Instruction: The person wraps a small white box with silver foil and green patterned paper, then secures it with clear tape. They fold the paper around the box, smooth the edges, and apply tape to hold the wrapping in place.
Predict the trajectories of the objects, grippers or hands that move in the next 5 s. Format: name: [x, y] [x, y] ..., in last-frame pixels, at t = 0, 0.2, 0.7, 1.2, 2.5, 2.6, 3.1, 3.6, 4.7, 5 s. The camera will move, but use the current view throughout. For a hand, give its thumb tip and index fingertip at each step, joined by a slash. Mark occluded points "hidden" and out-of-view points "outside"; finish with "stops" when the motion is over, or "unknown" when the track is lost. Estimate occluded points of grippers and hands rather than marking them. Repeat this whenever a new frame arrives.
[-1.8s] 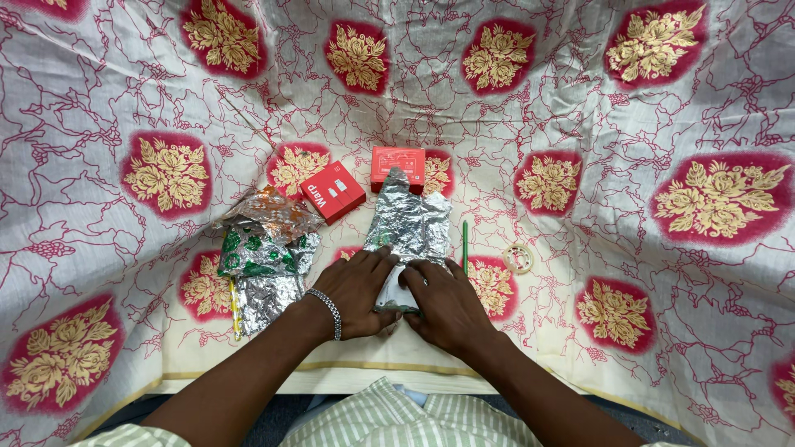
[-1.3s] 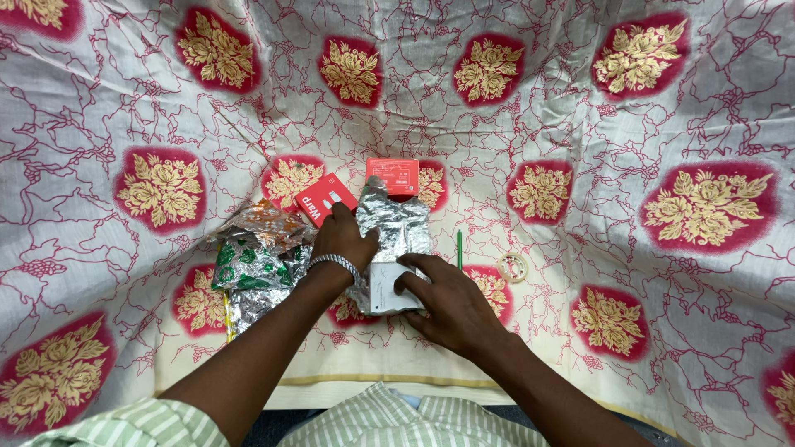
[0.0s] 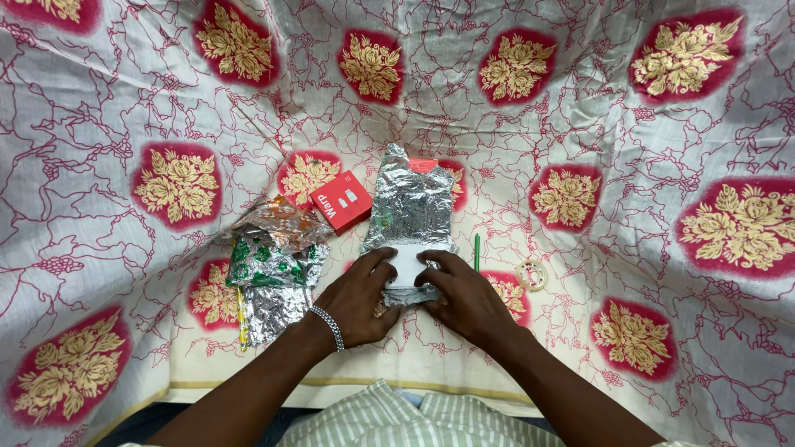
small white box: [409, 266] [410, 267] [412, 262] [412, 263] [403, 255] [405, 254] [407, 243] hidden hidden hidden
green patterned foil wrapping paper: [410, 223] [412, 225] [414, 225] [417, 224] [411, 215] [413, 215] [412, 208] [411, 206] [410, 219] [410, 219]
red Warp box: [340, 200] [340, 200] [340, 200] [340, 200] [340, 200] [340, 200] [340, 200] [340, 200] [340, 200] [315, 175]
left hand: [401, 312]/[392, 272] [398, 319]/[390, 277] [388, 277]/[384, 276] [387, 279]/[391, 262] [387, 292]/[398, 260] [387, 289]/[399, 256] [386, 266]/[394, 242] [390, 244]/[392, 230] [393, 221]/[383, 214] [401, 202]/[369, 175]
right hand: [427, 306]/[421, 282] [427, 297]/[428, 285] [429, 281]/[432, 275] [423, 278]/[438, 268] [425, 288]/[420, 264] [424, 282]/[420, 259] [420, 261]/[420, 239] [427, 245]/[429, 231] [426, 224]/[430, 206] [426, 230]/[428, 205]

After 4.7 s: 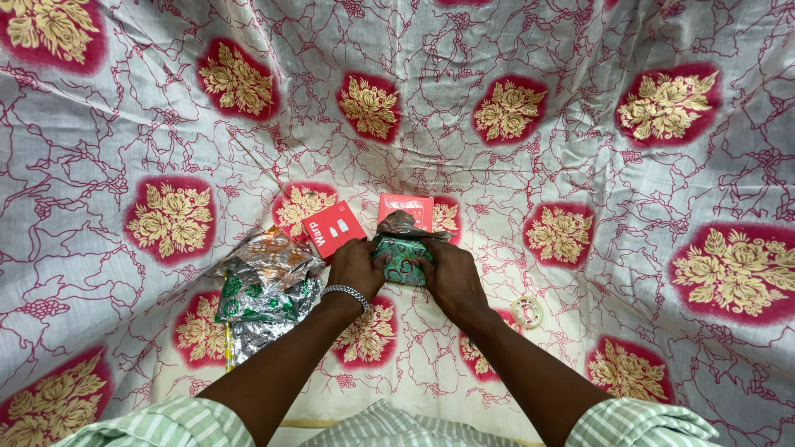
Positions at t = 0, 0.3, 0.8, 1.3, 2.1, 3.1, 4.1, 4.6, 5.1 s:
green patterned foil wrapping paper: [402, 255] [402, 255] [403, 258] [403, 263] [416, 286] [425, 284] [421, 284] [417, 287] [421, 270]
red Warp box: [334, 231] [313, 214] [320, 223] stops
left hand: [386, 257]/[376, 251] [394, 239]/[363, 213] [394, 255]/[381, 256] [398, 265]/[390, 252] [405, 272]/[394, 265] [411, 252]/[411, 248] [407, 262]/[412, 258] [394, 264]/[407, 252] [434, 311]/[425, 251]
right hand: [417, 260]/[421, 242] [417, 265]/[419, 242] [423, 283]/[421, 258] [422, 284]/[424, 250] [440, 290]/[438, 275] [453, 254]/[445, 250] [448, 258]/[445, 253] [443, 256]/[439, 248] [453, 245]/[447, 234]

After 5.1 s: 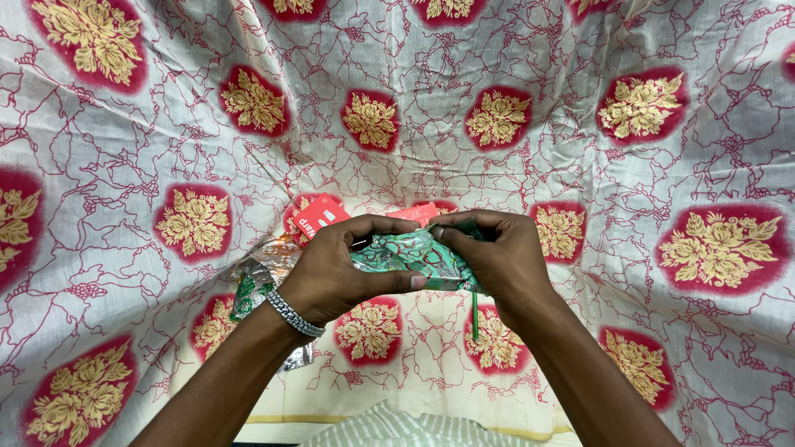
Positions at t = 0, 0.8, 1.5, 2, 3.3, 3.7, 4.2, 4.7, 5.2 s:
green patterned foil wrapping paper: [412, 257] [413, 253] [417, 242] [408, 219] [412, 284] [424, 286] [431, 251] [422, 248] [392, 219]
left hand: [422, 289]/[415, 238] [411, 273]/[401, 255] [397, 227]/[403, 214] [408, 231]/[345, 173] [421, 280]/[404, 254] [420, 281]/[401, 256] [426, 246]/[400, 229] [408, 239]/[403, 231] [401, 237]/[390, 240]
right hand: [442, 234]/[438, 226] [448, 292]/[433, 238] [450, 251]/[430, 223] [444, 227]/[446, 211] [436, 256]/[435, 249] [440, 263]/[435, 254] [500, 208]/[478, 208] [433, 243]/[453, 231] [405, 268]/[411, 224]

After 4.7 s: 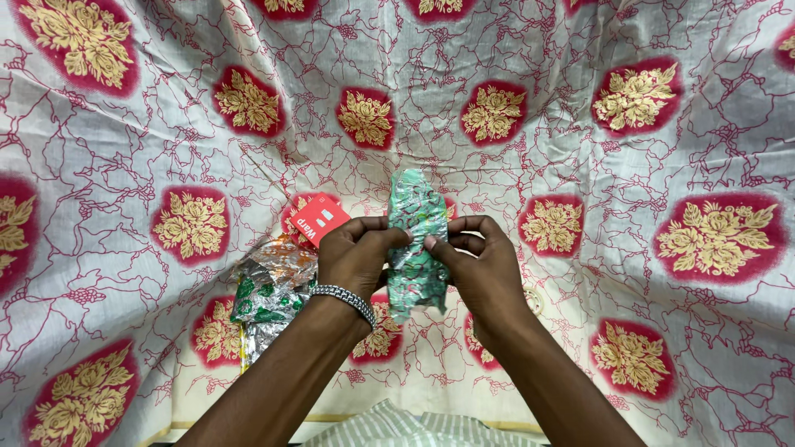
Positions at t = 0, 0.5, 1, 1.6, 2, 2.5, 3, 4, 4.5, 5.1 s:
green patterned foil wrapping paper: [417, 245] [386, 216] [391, 235] [419, 288] [435, 294] [445, 280] [434, 250] [405, 261] stops
roll of clear tape: [533, 302] [533, 302] [533, 302] [533, 302] [531, 302] [529, 302] [491, 260] [445, 261] [452, 272] [461, 272]
left hand: [403, 236]/[397, 228] [395, 234]/[384, 237] [391, 251]/[357, 212] [399, 294]/[403, 264] [424, 291]/[420, 266] [434, 282]/[426, 260] [427, 264]/[426, 236] [402, 273]/[413, 252] [404, 283]/[413, 249] [401, 282]/[406, 256]
right hand: [428, 239]/[448, 227] [401, 266]/[406, 221] [412, 270]/[404, 228] [433, 303]/[419, 278] [488, 290]/[486, 265] [522, 316]/[524, 286] [507, 247]/[495, 241] [445, 231]/[438, 226] [448, 240]/[437, 235] [445, 258]/[435, 256]

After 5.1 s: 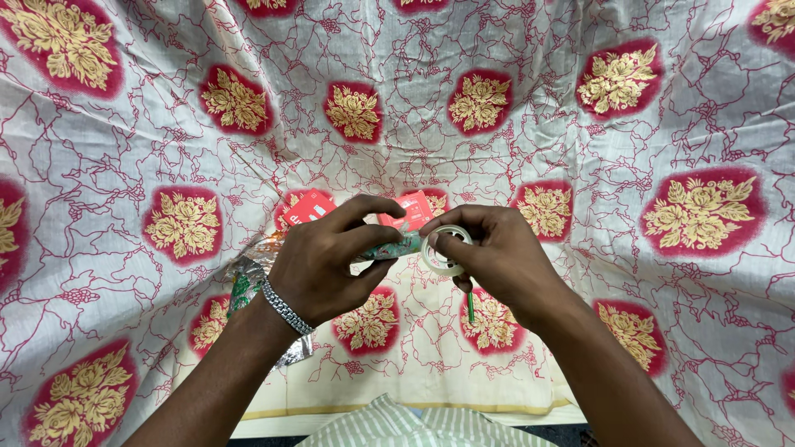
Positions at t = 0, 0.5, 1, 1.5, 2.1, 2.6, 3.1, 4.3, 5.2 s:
green patterned foil wrapping paper: [397, 247] [407, 249] [399, 257] [405, 244] [392, 215] [395, 209] [393, 228] [406, 273] [385, 299]
roll of clear tape: [446, 250] [454, 233] [440, 256] [440, 257] [420, 244] [426, 232] [407, 230] [399, 283] [390, 279]
green pen: [471, 304] [471, 304] [471, 304] [471, 304] hidden hidden hidden hidden [447, 273]
left hand: [391, 265]/[394, 239] [395, 267]/[402, 246] [399, 269]/[408, 246] [394, 266]/[404, 241] [390, 235]/[381, 205] [400, 227]/[386, 188] [382, 232]/[385, 216] [402, 303]/[384, 242] [400, 287]/[387, 273]
right hand: [434, 240]/[425, 239] [447, 220]/[436, 222] [425, 250]/[418, 243] [427, 266]/[413, 226] [415, 251]/[408, 213] [406, 241]/[405, 199] [405, 259]/[386, 194] [435, 302]/[422, 241] [439, 270]/[436, 272]

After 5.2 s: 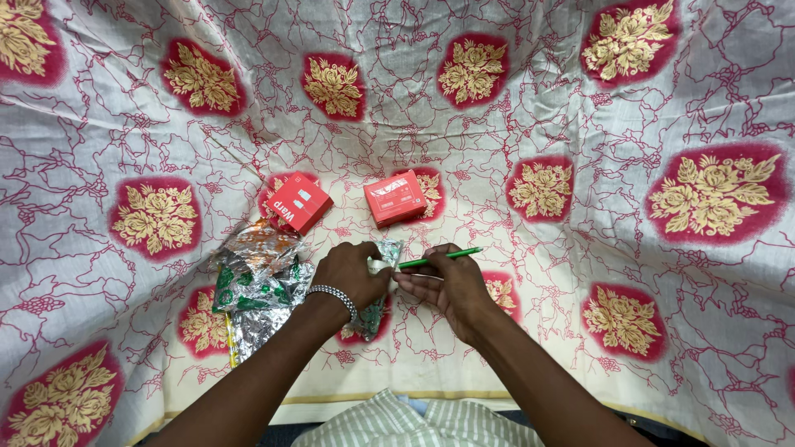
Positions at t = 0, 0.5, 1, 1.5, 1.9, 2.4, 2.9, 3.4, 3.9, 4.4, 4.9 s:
green patterned foil wrapping paper: [374, 289] [362, 287] [362, 287] [360, 292] [362, 296] [360, 298] [360, 296] stops
roll of clear tape: [379, 267] [358, 268] [361, 270] hidden hidden hidden hidden hidden [353, 288] hidden hidden
green pen: [440, 257] [412, 261] [406, 266] [416, 268] [415, 269] [411, 271] [402, 280] [394, 280] [396, 282] [445, 261] [444, 259]
left hand: [391, 273]/[377, 257] [365, 260]/[364, 266] [364, 269]/[360, 272] [390, 276]/[370, 269] [375, 277]/[372, 267] [377, 281]/[370, 273] [374, 286]/[367, 274] [374, 283]/[371, 276] [363, 271]/[362, 279] [350, 269]/[337, 263] [347, 277]/[333, 268]
right hand: [432, 254]/[428, 256] [399, 258]/[393, 260] [390, 267]/[393, 269] [397, 274]/[395, 271] [401, 271]/[396, 269] [395, 277]/[392, 273] [391, 287]/[388, 277] [382, 285]/[382, 277] [384, 285]/[384, 276] [435, 261]/[448, 276] [385, 282]/[387, 293]

